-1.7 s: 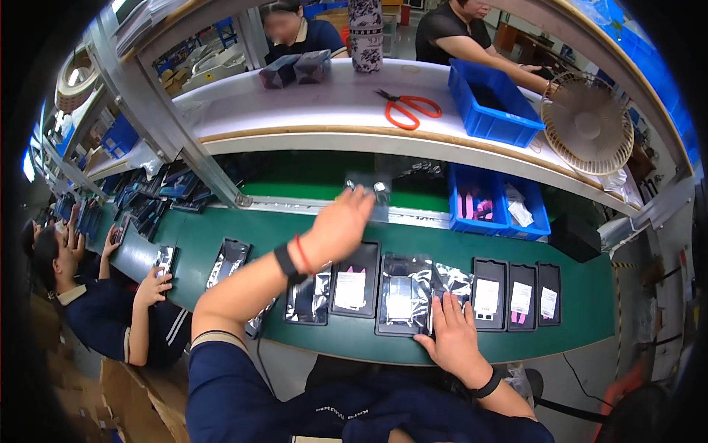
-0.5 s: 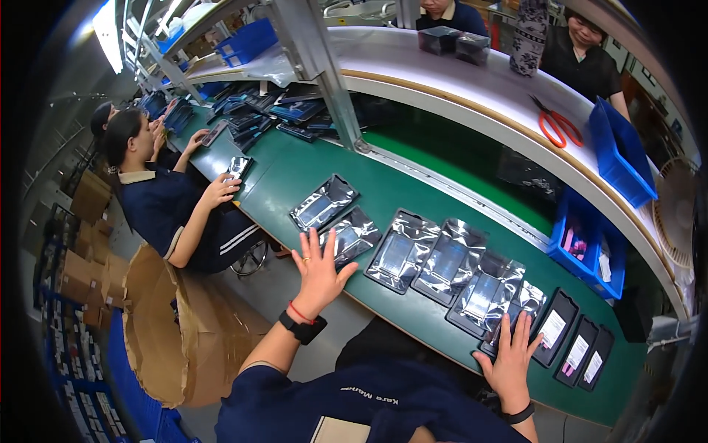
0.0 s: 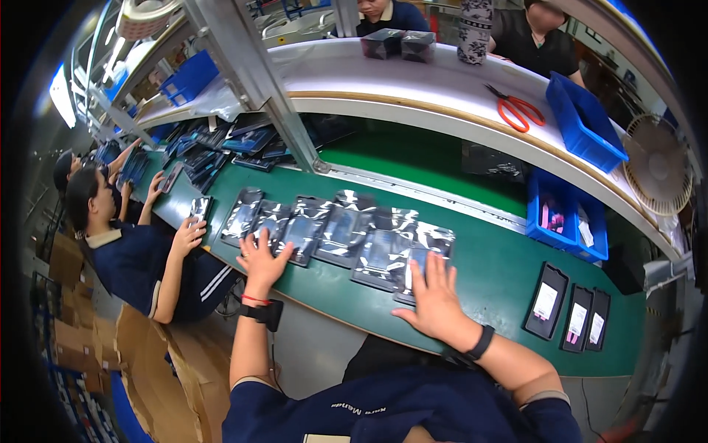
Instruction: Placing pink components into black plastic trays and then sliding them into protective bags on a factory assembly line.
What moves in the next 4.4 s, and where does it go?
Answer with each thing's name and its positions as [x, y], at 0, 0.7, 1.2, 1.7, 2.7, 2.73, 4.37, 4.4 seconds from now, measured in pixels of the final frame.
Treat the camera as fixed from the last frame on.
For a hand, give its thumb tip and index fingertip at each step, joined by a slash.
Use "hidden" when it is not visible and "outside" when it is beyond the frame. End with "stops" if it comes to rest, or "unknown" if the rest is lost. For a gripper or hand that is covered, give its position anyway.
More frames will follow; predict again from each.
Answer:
black tray with silver bag: [242, 216] [230, 207] [237, 200] [228, 210] stops
black tray with silver bag: [269, 225] [255, 219] [253, 207] [238, 219] stops
black tray with silver bag: [304, 230] [286, 221] [281, 210] [269, 213] stops
black tray with white card: [344, 233] [324, 221] [320, 211] [316, 211] [308, 212] stops
silver anti-static bag: [345, 227] [326, 216] [322, 206] [310, 207] stops
black tray with silver bag: [384, 249] [363, 234] [354, 228] [346, 227] stops
black tray with silver bag: [426, 260] [404, 243] [393, 235] [383, 249] stops
black tray with white card: [545, 301] [545, 301] [545, 301] [545, 301] [453, 273] stops
black tray with white card: [576, 318] [576, 318] [576, 318] [576, 318] [497, 290] [498, 290] [492, 291] [492, 291]
black tray with white card: [597, 320] [597, 320] [597, 320] [600, 325] [535, 292] [535, 292] [524, 301] [524, 301]
left hand: [292, 248]/[264, 231] [247, 226]/[237, 218] [245, 211]/[236, 202] [374, 228]/[377, 210] [471, 162]/[479, 155] [468, 162]/[478, 156] unknown
right hand: [398, 313]/[420, 262] [370, 290]/[394, 247] [352, 279]/[375, 241] [582, 326]/[603, 316] [512, 319]/[539, 296] [512, 318]/[539, 295] [480, 169]/[468, 152] [479, 167]/[468, 151]

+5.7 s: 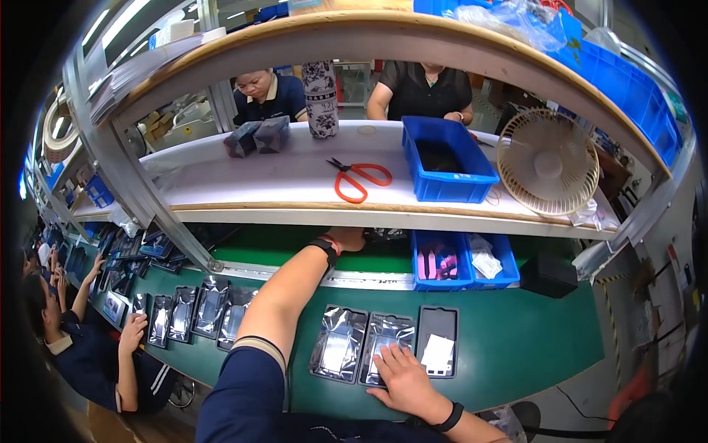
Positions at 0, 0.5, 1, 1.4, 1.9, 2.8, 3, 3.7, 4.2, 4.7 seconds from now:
black tray with white card: [210, 309] [210, 309] [210, 309] [210, 309] [195, 310] [155, 309] stops
silver anti-static bag: [210, 305] [210, 305] [210, 305] [210, 305] [197, 305] [156, 307] stops
black tray with silver bag: [236, 317] [236, 317] [236, 317] [236, 317] [225, 318] [172, 314] stops
black tray with silver bag: [276, 331] [276, 331] [276, 331] [276, 331] [253, 336] [191, 322] stops
black tray with white card: [338, 344] [338, 344] [338, 344] [338, 344] [290, 349] [219, 336] stops
black tray with white card: [387, 349] [387, 349] [387, 349] [387, 349] [336, 351] [252, 343] stops
black tray with white card: [437, 341] [437, 341] [432, 335] [429, 332] [386, 339] [296, 333] stops
silver anti-static bag: [338, 342] [338, 342] [338, 342] [338, 342] [292, 346] [220, 335] stops
silver anti-static bag: [388, 344] [384, 343] [384, 343] [384, 343] [339, 347] [253, 342] stops
silver anti-static bag: hidden [399, 273] [433, 329] [427, 333] [384, 338] [297, 331] stops
stack of black trays: [549, 276] [549, 276] [549, 276] [549, 276] [549, 276] [549, 276] [549, 276] [474, 341] [461, 331] [506, 327]
left hand: [360, 239]/[365, 223] [375, 296]/[390, 279] [454, 373]/[443, 337] [323, 330]/[301, 304] [233, 335]/[207, 314] [228, 340]/[225, 317] [299, 358]/[303, 333] [464, 385]/[466, 333] [457, 350]/[451, 353] [436, 350]/[432, 355]
right hand: [372, 391]/[379, 358] [421, 362]/[425, 353] [457, 341]/[456, 338] [450, 338]/[454, 332] [409, 346]/[415, 334] [528, 273]/[552, 249] [539, 295]/[553, 259] [495, 357]/[490, 347] [459, 360]/[477, 365] [532, 337]/[528, 343]

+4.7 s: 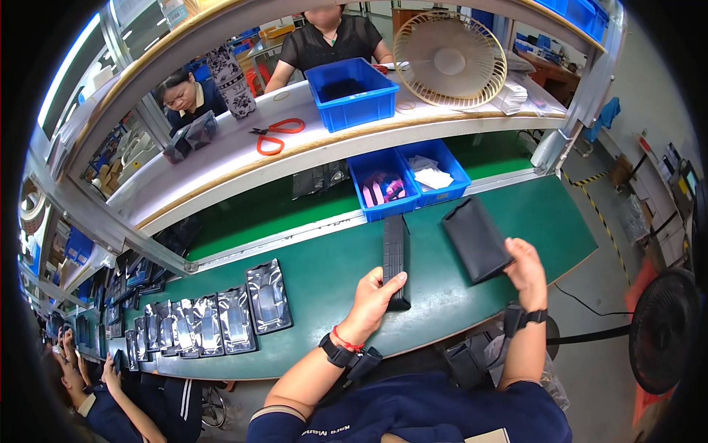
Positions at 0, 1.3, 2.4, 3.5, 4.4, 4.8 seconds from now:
stack of black trays: [477, 238] [497, 192] stops
black plastic tray: hidden [351, 281] [324, 290] stops
black plastic tray: hidden hidden hidden [471, 265] [454, 253] [454, 253]
black plastic tray: [395, 261] [399, 269] [429, 267] [531, 250] stops
left hand: [404, 274]/[402, 281] [358, 282]/[354, 299] [427, 269]/[417, 286] [484, 264]/[472, 277] [491, 287]/[486, 280] [490, 276]/[484, 272]
right hand: [506, 241]/[504, 247] [413, 266]/[418, 275] [441, 270]/[444, 276] [524, 262]/[518, 271] [530, 260]/[533, 267] [506, 198]/[513, 208]

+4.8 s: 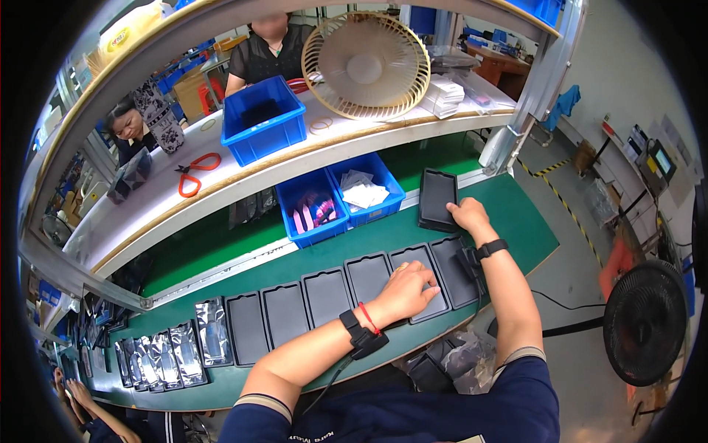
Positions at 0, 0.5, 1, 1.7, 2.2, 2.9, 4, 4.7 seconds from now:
stack of black trays: [438, 199] [413, 219] [427, 226] [434, 199] stops
black plastic tray: hidden hidden hidden hidden [495, 251] [475, 252] stops
black plastic tray: hidden hidden hidden hidden hidden [516, 227] [500, 237] [500, 237]
black plastic tray: hidden hidden hidden hidden hidden hidden [544, 218] [521, 229]
black plastic tray: hidden hidden [395, 237] [414, 252] [413, 258] [403, 254] [394, 258] [432, 267]
left hand: [434, 292]/[427, 287] [429, 242]/[425, 237] [411, 251]/[412, 239] [426, 263]/[422, 267] [415, 261]/[406, 274] [412, 262]/[402, 272] [396, 269]/[389, 279] [428, 273]/[429, 277]
right hand: [451, 203]/[460, 212] [427, 245]/[446, 226] [445, 231]/[446, 233] [431, 256]/[432, 262] [513, 239]/[512, 244] [541, 224]/[535, 231] [562, 210]/[558, 218] [451, 294]/[447, 268]

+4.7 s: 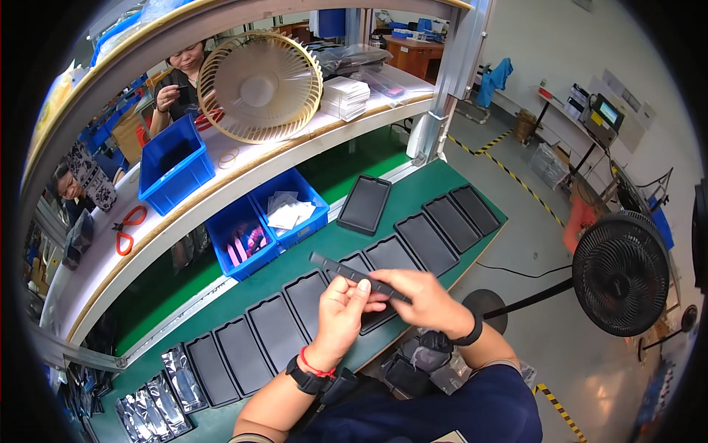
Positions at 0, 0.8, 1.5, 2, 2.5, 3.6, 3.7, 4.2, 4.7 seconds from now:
black tray with white card: [183, 379] [183, 379] [183, 379] [157, 409] [150, 414] stops
silver anti-static bag: [183, 377] [183, 377] [183, 377] [157, 407] [150, 413] stops
black plastic tray: [211, 369] [211, 369] [211, 369] [178, 401] [167, 408] stops
black plastic tray: [242, 353] [242, 353] [242, 353] [197, 390] [182, 401] stops
black plastic tray: [278, 333] [278, 333] [247, 353] [225, 366] [205, 383] stops
black plastic tray: [311, 305] [311, 305] [311, 305] [311, 305] [258, 343] [230, 360] stops
black plastic tray: [360, 286] [360, 286] [360, 286] [360, 286] [360, 286] [263, 340] [263, 339] [268, 342] [268, 342]
black plastic tray: [426, 245] [426, 245] [426, 245] [408, 249] [362, 283] [353, 297] [345, 300] stops
black plastic tray: [451, 224] [451, 224] [451, 224] [424, 233] [387, 246] [396, 259] [384, 268] stops
black plastic tray: [475, 210] [475, 210] [475, 210] [438, 222] [414, 234] [414, 234] [414, 234] [406, 242] [381, 265]
black plastic tray: [360, 278] [501, 198] [475, 204] [456, 208] [450, 217] [450, 217] [450, 217] [429, 218] [414, 241]
left hand: [363, 283]/[366, 286] [331, 348]/[306, 311] [291, 366]/[262, 333] [263, 383]/[234, 351] [305, 396]/[291, 361] [323, 384]/[312, 348] [322, 384]/[312, 349] [318, 388]/[306, 352] [288, 404]/[276, 379]
right hand: [396, 298]/[385, 273] [508, 213]/[523, 195] [487, 221]/[494, 202] [466, 226]/[480, 206] [363, 288]/[373, 261] [376, 281]/[391, 273] [408, 250]/[426, 236] [416, 233]/[429, 210] [245, 250]/[243, 233]

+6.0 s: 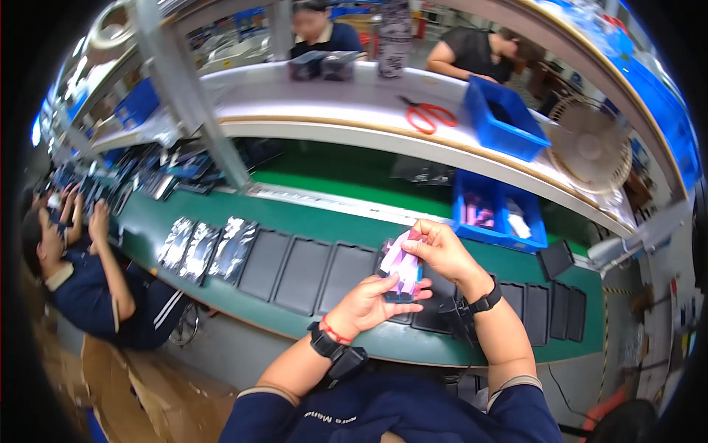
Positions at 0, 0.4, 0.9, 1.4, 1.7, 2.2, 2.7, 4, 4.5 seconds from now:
black plastic tray: hidden hidden hidden [383, 234] [384, 248] [391, 255] [392, 288] [380, 305] [380, 305]
black plastic tray: [434, 305] [434, 305] [434, 305] [429, 243] [430, 251] [447, 272] [442, 272] [430, 271] [429, 281]
bunch of pink adhesive strips: [402, 272] [277, 305] [261, 301] [333, 302] [361, 295] [398, 295] [344, 281] [350, 283] [390, 281]
pink adhesive strip sheet: hidden [297, 240] [261, 253] stops
pink adhesive strip sheet: hidden hidden [279, 288] [294, 271] stops
left hand: [394, 277]/[412, 272] [289, 313]/[296, 301] [263, 299]/[274, 294] [337, 310]/[342, 298] [366, 304]/[367, 294] [383, 304]/[395, 291] [353, 291]/[357, 280] [369, 295]/[366, 285] [397, 288]/[400, 279]
right hand: [410, 238]/[411, 239] [299, 223]/[300, 229] [291, 272]/[299, 267] [378, 246]/[389, 221] [415, 276]/[422, 266] [445, 316]/[453, 309] [408, 326]/[407, 303] [397, 291]/[409, 281] [434, 279]/[438, 274]

